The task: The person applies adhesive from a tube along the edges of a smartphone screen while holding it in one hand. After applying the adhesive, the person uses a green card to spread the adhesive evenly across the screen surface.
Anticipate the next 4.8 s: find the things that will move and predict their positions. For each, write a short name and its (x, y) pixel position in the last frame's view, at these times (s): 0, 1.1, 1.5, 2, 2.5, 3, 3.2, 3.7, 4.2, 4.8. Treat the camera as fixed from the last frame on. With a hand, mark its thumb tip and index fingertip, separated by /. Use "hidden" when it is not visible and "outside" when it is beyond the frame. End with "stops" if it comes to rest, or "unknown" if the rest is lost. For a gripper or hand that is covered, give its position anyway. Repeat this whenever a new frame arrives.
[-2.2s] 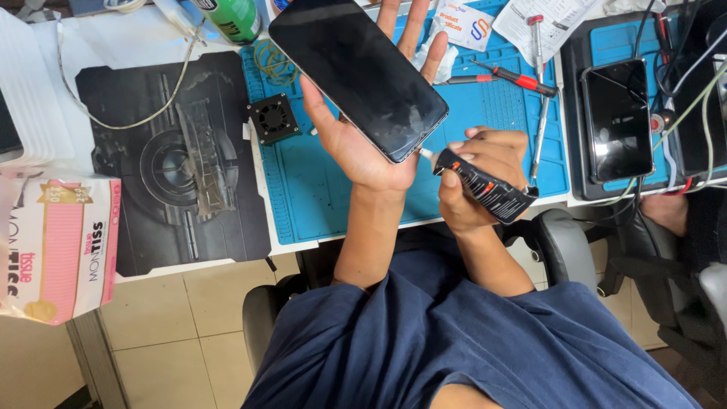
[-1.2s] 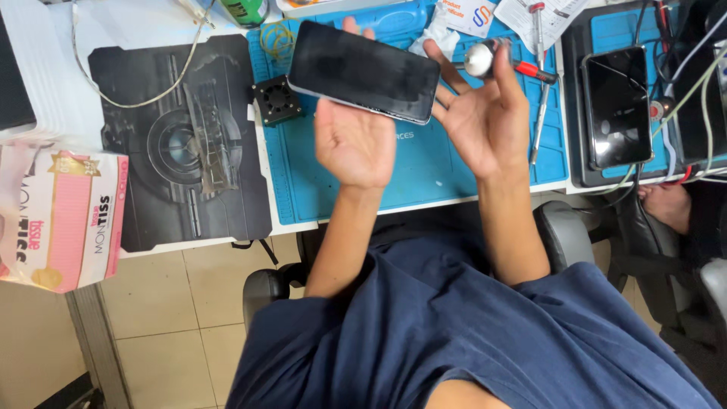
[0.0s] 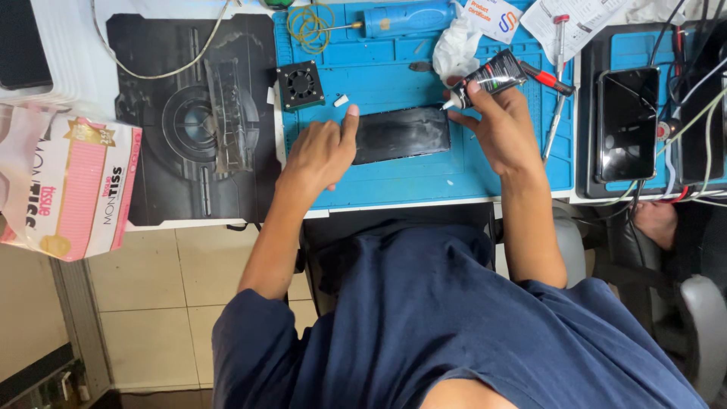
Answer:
black adhesive tube: (490, 78) (476, 25) (479, 27) (482, 31) (484, 31) (484, 33) (484, 33) (483, 34) (483, 52) (477, 38)
small white tube cap: (341, 101) (408, 76) (412, 79) (416, 83) (418, 84) (418, 85) (418, 86) (418, 87) (413, 78) (408, 69)
left hand: (354, 106)/(332, 168) (404, 84)/(410, 53) (408, 86)/(413, 55) (410, 90)/(416, 60) (411, 91)/(418, 61) (412, 92)/(420, 64) (411, 91)/(419, 63) (412, 93)/(419, 66) (408, 90)/(422, 62) (420, 66)/(413, 48)
right hand: (474, 84)/(461, 78) (471, 36)/(436, 45) (475, 43)/(442, 51) (477, 47)/(443, 52) (479, 48)/(443, 53) (479, 49)/(443, 54) (478, 50)/(442, 56) (476, 52)/(443, 53) (448, 72)/(444, 59) (438, 61)/(482, 8)

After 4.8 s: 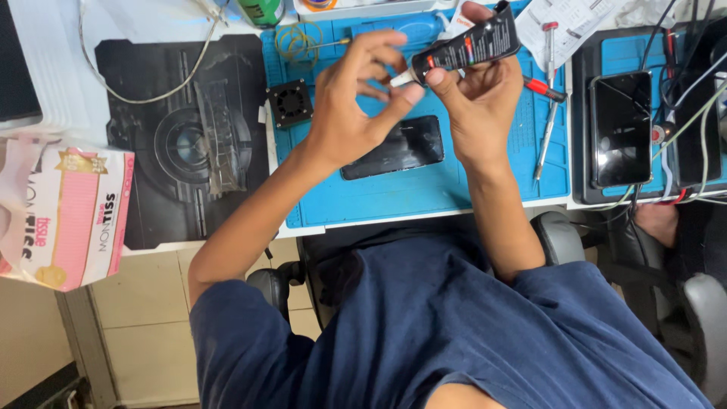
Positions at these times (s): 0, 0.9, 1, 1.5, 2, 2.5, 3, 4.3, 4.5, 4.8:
black smartphone: (393, 148) (393, 148) (393, 148) (393, 148) (393, 148) (406, 151) (404, 152) (453, 40) (432, 32) (429, 42)
black adhesive tube: (468, 49) (437, 30) (425, 42) (417, 68) stops
small white tube cap: (400, 80) (394, 80) (389, 85) (384, 85) (379, 86) (379, 86) (379, 86) hidden hidden hidden
green and black square fan device: (290, 103) (290, 103) (304, 101) (376, 86) (482, 92) (505, 97) (521, 101) outside outside (502, 141)
left hand: (412, 79)/(404, 59) (386, 96)/(369, 60) (354, 123)/(336, 60) (384, 126)/(367, 34) (391, 160)/(373, 72) (381, 166)/(379, 105) (388, 161)/(397, 123) (324, 16)/(429, 9) (319, 25)/(411, 15) (359, 35)/(428, 26)
right hand: (430, 71)/(472, 16) (414, 60)/(463, 4) (409, 63)/(447, 8) (373, 139)/(394, 40) (421, 104)/(481, 60) (443, 118)/(458, 66) (515, 114)/(477, 49) (521, 52)/outside (507, 74)/outside (490, 190)/(459, 102)

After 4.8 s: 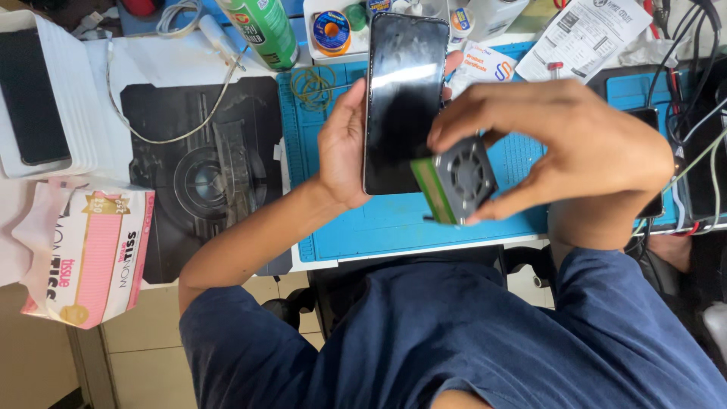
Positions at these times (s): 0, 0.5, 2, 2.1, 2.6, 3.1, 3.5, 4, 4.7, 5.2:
black smartphone: (403, 102) (401, 101) (389, 98) (395, 99) (416, 128) (392, 105) (409, 128) (398, 111) (415, 130) (383, 100)
green and black square fan device: (457, 181) (443, 201) (422, 203) (423, 197) (473, 42) (463, 132) (451, 101) (434, 125) (477, 75) (434, 184)
left hand: (358, 77)/(419, 68) (358, 75)/(421, 56) (352, 78)/(406, 50) (355, 88)/(408, 58) (379, 114)/(432, 100) (353, 90)/(409, 65) (378, 107)/(426, 111) (367, 92)/(418, 92) (377, 119)/(429, 115) (343, 84)/(396, 59)
right hand: (478, 214)/(445, 137) (466, 239)/(427, 171) (449, 234)/(404, 176) (449, 229)/(404, 168) (477, 98)/(503, 10) (483, 173)/(452, 94) (460, 147)/(462, 55) (450, 166)/(442, 84) (472, 129)/(485, 28) (451, 219)/(419, 144)

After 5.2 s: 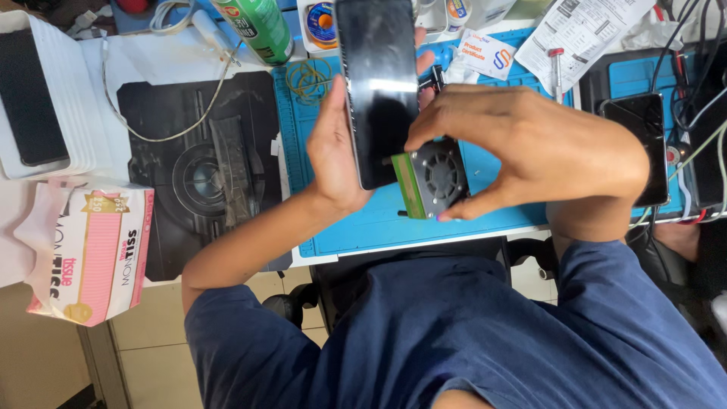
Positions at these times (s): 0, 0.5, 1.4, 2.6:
black smartphone: (378, 93) (414, 127) (404, 144) (410, 138)
green and black square fan device: (432, 180) (463, 36) (437, 119) (451, 105)
left hand: (337, 78)/(392, 50) (379, 106)/(435, 91) (377, 117)/(419, 118) (382, 109)/(428, 107)
right hand: (450, 215)/(416, 138) (451, 93)/outside (441, 165)/(437, 71) (455, 156)/(454, 64)

